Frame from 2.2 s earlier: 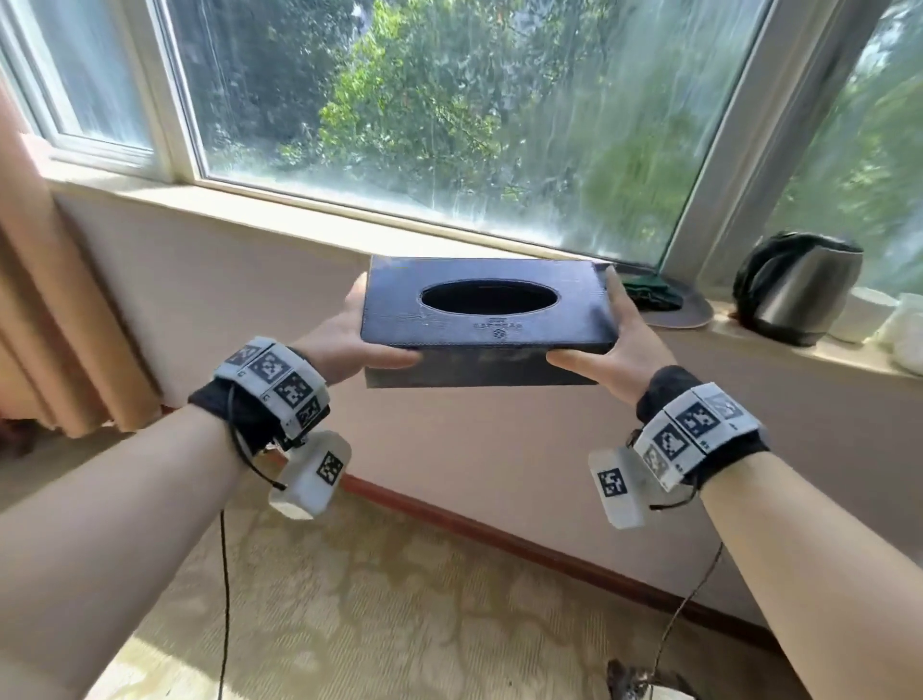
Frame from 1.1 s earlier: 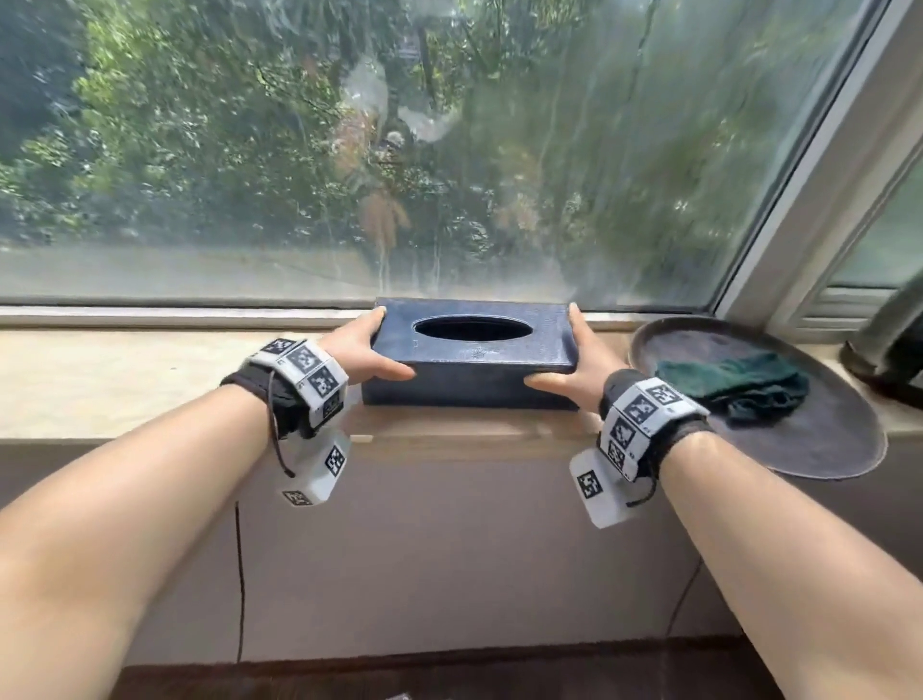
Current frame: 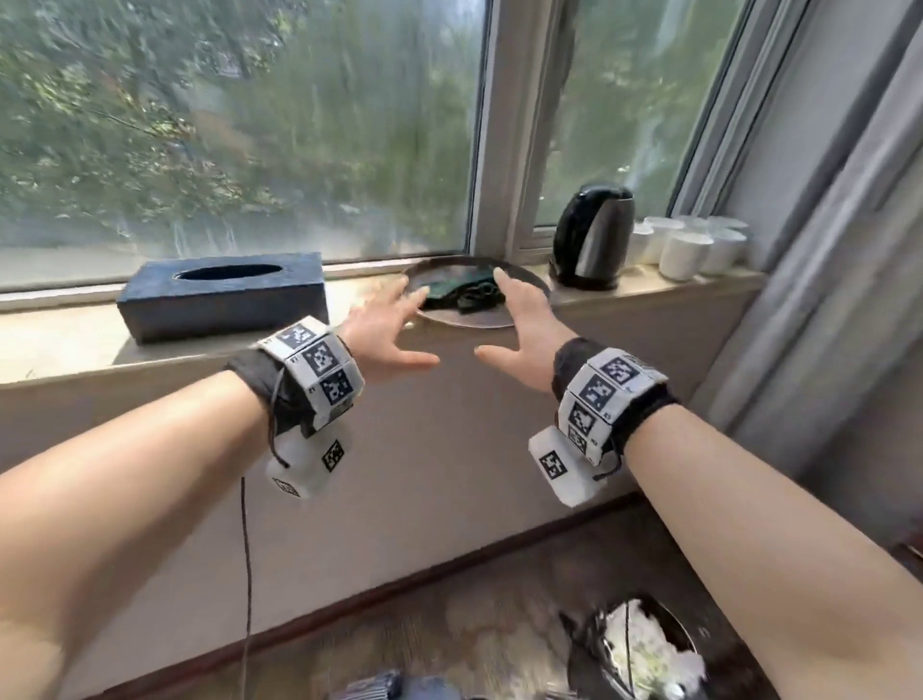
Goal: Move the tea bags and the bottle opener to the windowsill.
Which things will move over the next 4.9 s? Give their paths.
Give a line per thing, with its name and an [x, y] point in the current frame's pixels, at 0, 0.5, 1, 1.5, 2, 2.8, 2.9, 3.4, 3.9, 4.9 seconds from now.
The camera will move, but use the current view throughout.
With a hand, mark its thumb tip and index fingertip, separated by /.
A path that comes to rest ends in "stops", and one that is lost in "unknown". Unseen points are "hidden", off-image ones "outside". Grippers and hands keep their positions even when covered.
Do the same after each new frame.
clear holder with green tea bags: hidden outside outside outside outside outside outside outside outside [488, 429]
bottle opener with yellow-green handle: hidden hidden outside outside outside outside outside outside outside [635, 395]
left hand: [436, 360]/[423, 284] outside outside outside outside outside outside outside outside [511, 462]/[459, 398]
right hand: [476, 348]/[499, 269] outside outside outside outside outside outside outside outside [615, 408]/[600, 384]

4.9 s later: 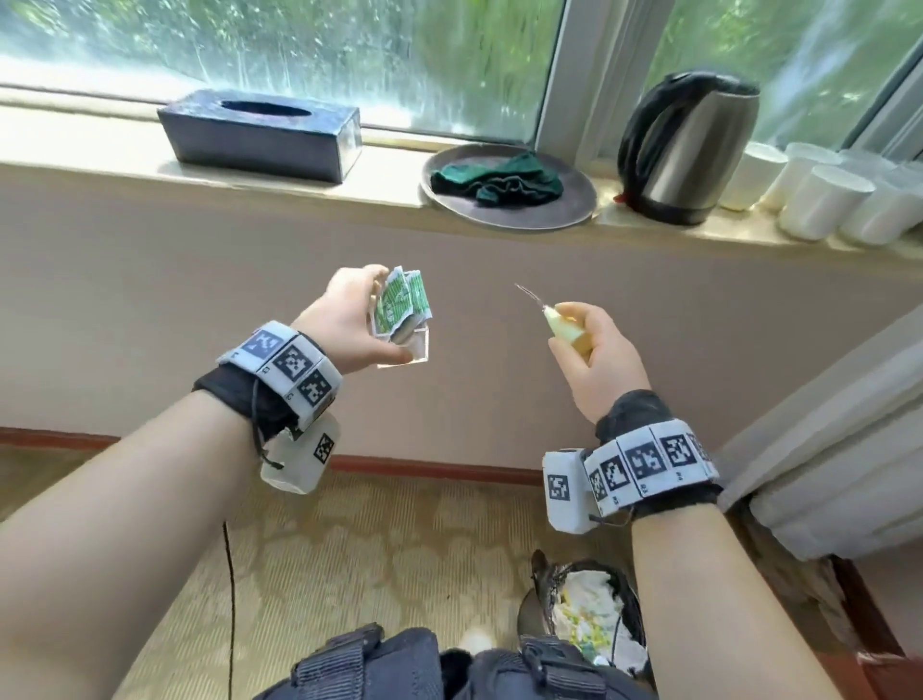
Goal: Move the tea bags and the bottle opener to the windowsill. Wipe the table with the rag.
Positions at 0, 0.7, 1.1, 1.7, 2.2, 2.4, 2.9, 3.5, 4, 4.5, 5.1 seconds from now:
clear holder with green tea bags: [402, 313] [377, 154] [377, 157] [376, 149] stops
bottle opener with yellow-green handle: [558, 320] [415, 187] [399, 184] [392, 177] [397, 188] stops
dark green rag: [498, 179] [498, 179] [498, 179] [498, 179] [498, 179] [498, 179] [529, 180] [529, 127] [560, 97] [570, 94] [656, 176]
left hand: [414, 354]/[392, 276] [376, 189]/[367, 145] [379, 179]/[405, 129] [373, 162]/[395, 125] [401, 165]/[421, 120] [446, 165]/[466, 129] [520, 176]/[513, 162] [563, 29]/[563, 36] [553, 44]/[541, 48] [598, 10]/[601, 19] [620, 79]/[618, 74]
right hand: [554, 337]/[554, 308] [408, 204]/[414, 188] [399, 200]/[400, 178] [404, 187]/[397, 174] [443, 180]/[445, 173] [501, 177]/[503, 173] [567, 178]/[559, 182] [542, 112]/[556, 94] outside/[579, 9] outside/[654, 12] [700, 72]/[673, 116]

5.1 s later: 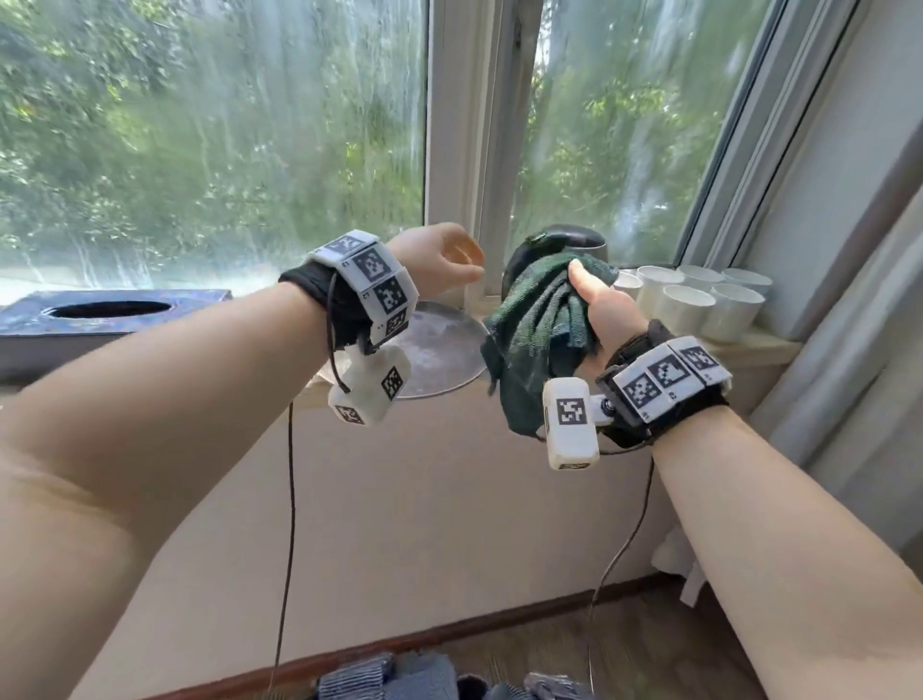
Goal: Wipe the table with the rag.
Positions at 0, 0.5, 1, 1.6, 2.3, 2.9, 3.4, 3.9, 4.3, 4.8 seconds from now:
dark green rag: [541, 335] [682, 600] outside outside outside outside outside outside outside outside
left hand: [485, 267]/[483, 258] [561, 501]/[562, 420] outside outside outside outside outside outside stops
right hand: [554, 253]/[541, 281] [725, 490]/[694, 509] outside outside outside outside outside outside outside outside

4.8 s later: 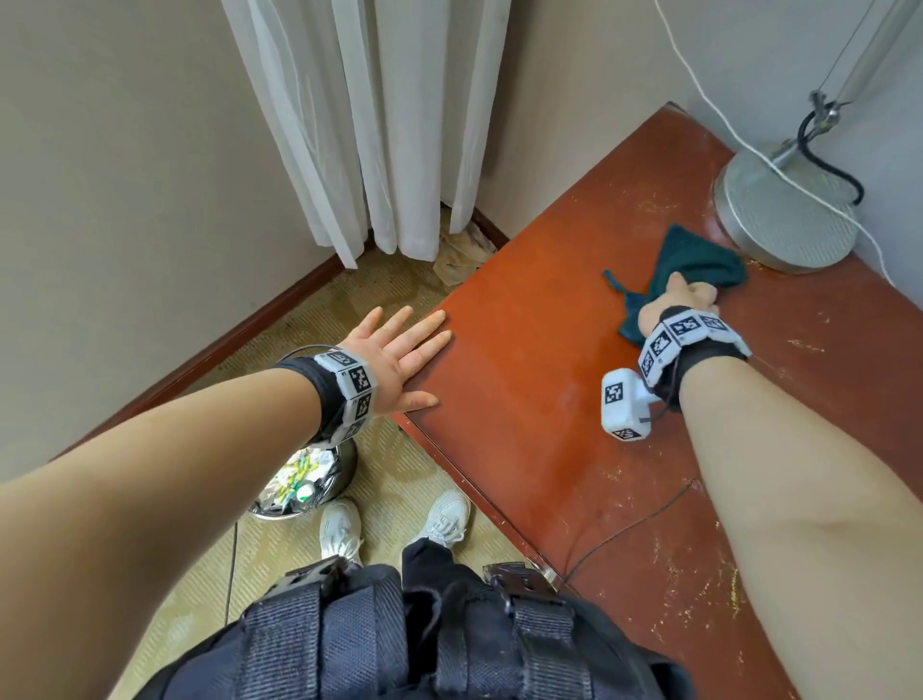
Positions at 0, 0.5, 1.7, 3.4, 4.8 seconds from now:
dark green rag: [681, 274] [516, 270] [650, 218] [689, 153] [668, 279]
left hand: [437, 398]/[450, 329] [439, 396]/[448, 324] [652, 249]/[678, 201] [687, 150]/[712, 122] [679, 213]/[681, 204]
right hand: [656, 309]/[671, 280] [556, 259]/[527, 228] [680, 281]/[700, 246] [722, 233]/[714, 241] [696, 246]/[702, 234]

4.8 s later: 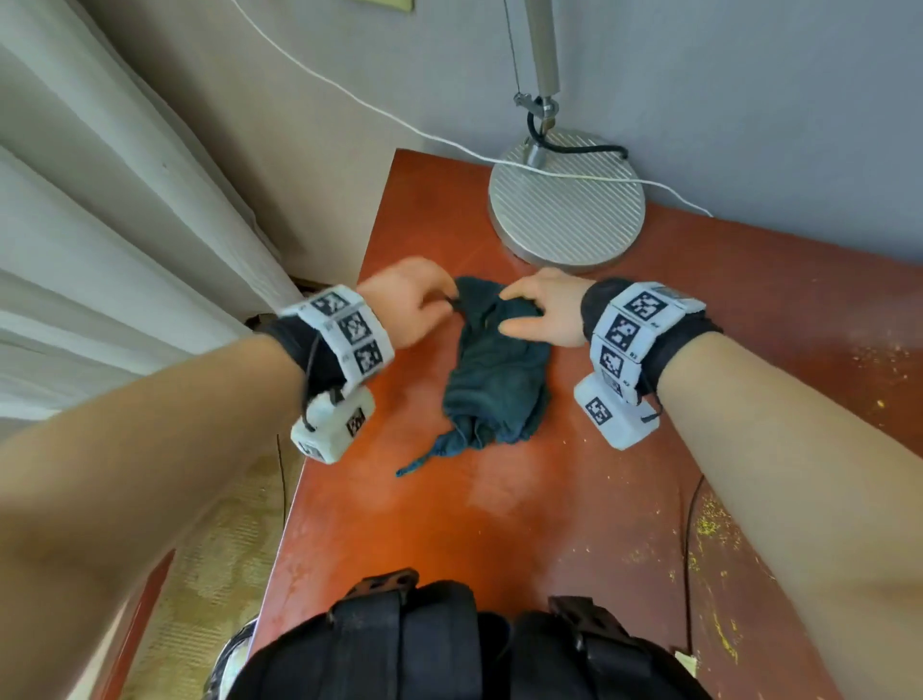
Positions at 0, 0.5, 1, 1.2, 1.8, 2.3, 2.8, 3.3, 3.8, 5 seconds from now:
dark green rag: [493, 368] [489, 315] [419, 325] [485, 327] [546, 320] [665, 303] [595, 396] [602, 344] [604, 354] [528, 603]
left hand: [460, 305]/[461, 280] [372, 377]/[317, 296] [351, 415]/[287, 323] [404, 404]/[371, 311] [472, 438]/[445, 319] [514, 417]/[452, 312] [511, 418]/[451, 310] [512, 418]/[452, 310] [512, 419]/[453, 309] [403, 631]/[360, 581]
right hand: [497, 327]/[501, 290] [499, 327]/[501, 272] [460, 326]/[413, 294] [513, 347]/[495, 303] [574, 324]/[563, 285] [686, 296]/[714, 256] [601, 392]/[584, 367] [608, 350]/[607, 308] [609, 364]/[609, 324] [531, 582]/[491, 551]

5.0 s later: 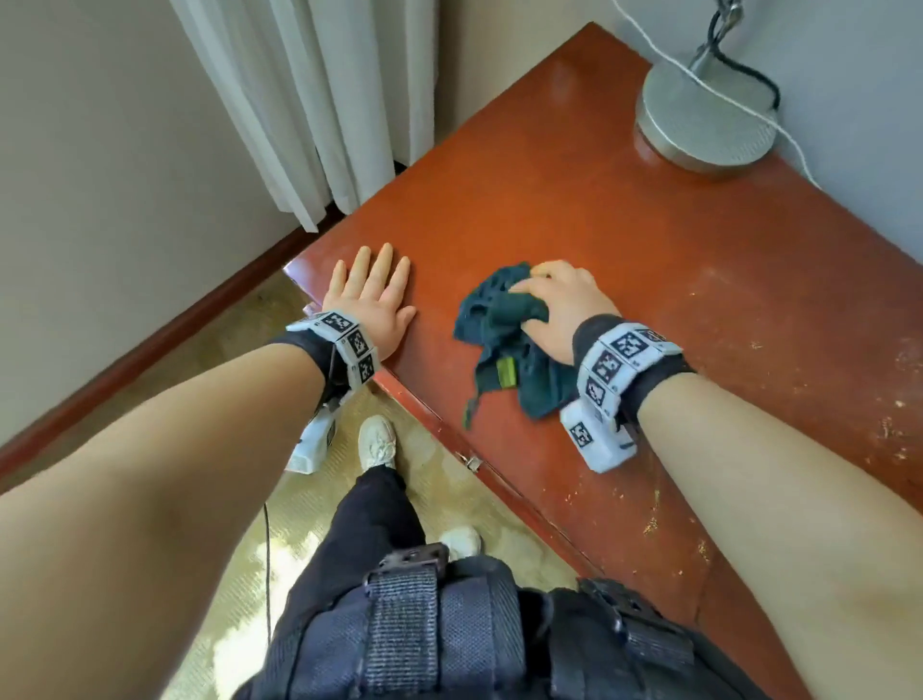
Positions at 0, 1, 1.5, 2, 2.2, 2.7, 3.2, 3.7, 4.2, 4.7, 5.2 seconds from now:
dark green rag: [512, 339] [504, 399] [658, 347] [637, 453] [641, 369] [611, 552] [616, 578] [703, 546] [772, 498] [769, 620] [790, 476]
left hand: [412, 303]/[403, 254] [431, 321]/[404, 261] [514, 408]/[490, 314] [514, 412]/[492, 314] [514, 413]/[491, 315] [516, 410]/[498, 331] [541, 471]/[526, 396] [600, 500]/[580, 439] [600, 497]/[579, 438] [604, 497]/[581, 438] [608, 493]/[583, 425]
right hand: [526, 315]/[507, 287] [541, 419]/[508, 404] [654, 382]/[661, 345] [655, 431]/[630, 394] [639, 400]/[649, 354] [650, 549]/[620, 507] [647, 608]/[617, 569] [720, 572]/[696, 515] [799, 540]/[790, 484] [799, 594]/[787, 532] [746, 516]/[765, 451]

